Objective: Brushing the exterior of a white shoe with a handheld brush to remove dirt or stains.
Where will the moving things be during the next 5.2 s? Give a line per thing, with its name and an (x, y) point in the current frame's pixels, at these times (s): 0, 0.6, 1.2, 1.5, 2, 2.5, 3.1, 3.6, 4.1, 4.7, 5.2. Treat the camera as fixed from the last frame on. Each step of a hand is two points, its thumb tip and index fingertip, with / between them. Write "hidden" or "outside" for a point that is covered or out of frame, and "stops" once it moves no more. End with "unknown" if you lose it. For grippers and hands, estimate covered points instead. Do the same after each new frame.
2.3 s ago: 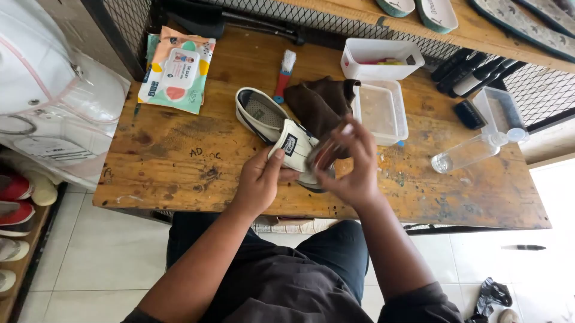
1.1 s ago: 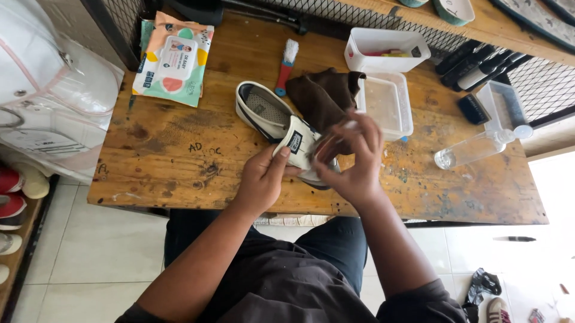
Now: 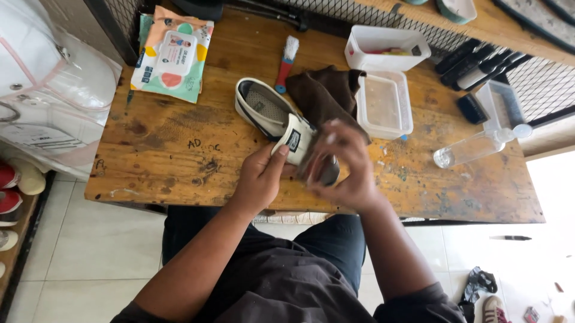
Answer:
brown wooden shoe brush: (316, 160) (332, 148) (317, 168) (320, 164) (322, 162) (317, 164) (324, 157) (326, 165) (320, 165) (327, 151) (325, 157)
right hand: (302, 185)/(317, 148) (314, 164)/(335, 131) (305, 195)/(314, 153) (307, 189)/(315, 146) (312, 186)/(317, 145) (306, 190)/(314, 147) (311, 179)/(327, 142) (311, 185)/(329, 150) (306, 188)/(325, 150) (308, 164)/(332, 130) (306, 174)/(328, 141)

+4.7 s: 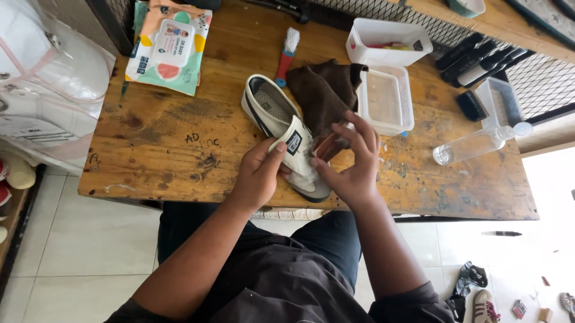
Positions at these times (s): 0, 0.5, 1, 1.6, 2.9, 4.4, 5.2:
brown wooden shoe brush: (329, 147) (326, 153) (321, 162) (326, 156) (325, 158) (319, 170) (320, 165)
right hand: (309, 160)/(334, 127) (307, 171)/(330, 138) (303, 184)/(326, 153) (308, 175)/(332, 138) (312, 176)/(329, 142) (303, 203)/(324, 159) (299, 194)/(326, 153)

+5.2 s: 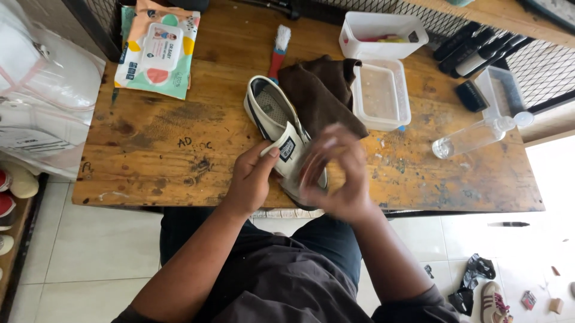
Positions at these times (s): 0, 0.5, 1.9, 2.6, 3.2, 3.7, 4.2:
right hand: (293, 197)/(319, 154) (300, 190)/(319, 141) (304, 206)/(318, 140) (300, 202)/(313, 139) (293, 186)/(317, 132) (305, 203)/(311, 139) (290, 194)/(314, 135)

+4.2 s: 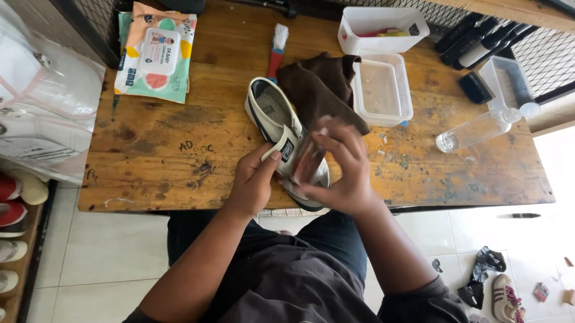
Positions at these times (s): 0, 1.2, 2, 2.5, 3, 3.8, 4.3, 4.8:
brown wooden shoe brush: (307, 161) (312, 164) (319, 166) (319, 170) (319, 172) (323, 170) stops
left hand: (276, 153)/(284, 166) (277, 153)/(284, 171) (281, 154)/(290, 166) (280, 153)/(290, 162) (278, 151)/(289, 158) stops
right hand: (291, 195)/(313, 135) (292, 197)/(321, 137) (302, 196)/(324, 142) (305, 205)/(326, 142) (310, 211)/(321, 148) (312, 200)/(326, 147) (310, 198)/(328, 142) (311, 192)/(323, 144)

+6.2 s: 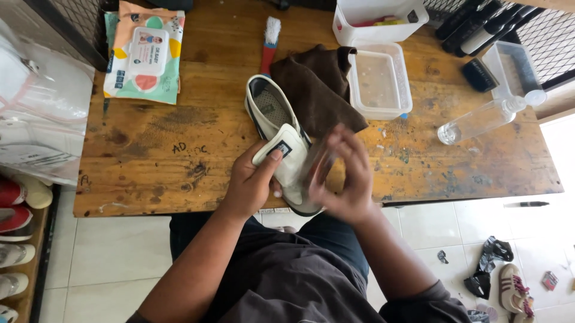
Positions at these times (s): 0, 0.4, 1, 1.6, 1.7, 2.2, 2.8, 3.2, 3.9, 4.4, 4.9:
brown wooden shoe brush: (320, 166) (320, 169) (325, 154) (311, 175) (312, 173) (312, 179) (319, 167) (308, 176) (320, 152) (302, 167) (294, 177)
right hand: (306, 192)/(331, 139) (306, 196)/(329, 143) (307, 178)/(335, 135) (292, 212)/(325, 166) (296, 210)/(322, 164) (294, 215)/(312, 169) (300, 198)/(325, 150) (292, 219)/(337, 174) (300, 181)/(329, 134) (288, 211)/(317, 164) (274, 214)/(282, 179)

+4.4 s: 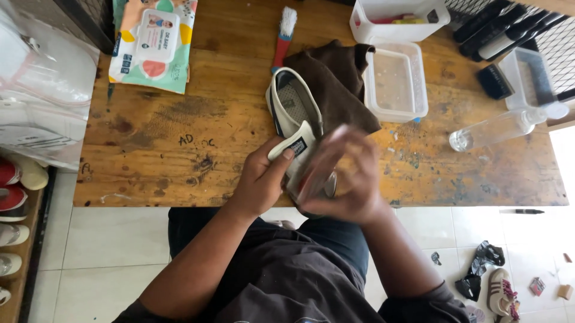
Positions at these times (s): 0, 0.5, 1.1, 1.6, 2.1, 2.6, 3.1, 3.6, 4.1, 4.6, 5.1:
brown wooden shoe brush: (317, 169) (306, 177) (307, 179) (319, 181) (338, 163) (343, 163) (330, 189) (322, 189) (330, 176) (339, 159) (330, 176)
right hand: (298, 212)/(336, 168) (282, 214)/(293, 179) (288, 218)/(297, 187) (297, 223)/(334, 180) (316, 194)/(350, 147) (323, 188)/(352, 142) (315, 231)/(333, 173) (304, 233)/(320, 176) (310, 212)/(337, 163) (319, 186)/(352, 140) (312, 209)/(340, 159)

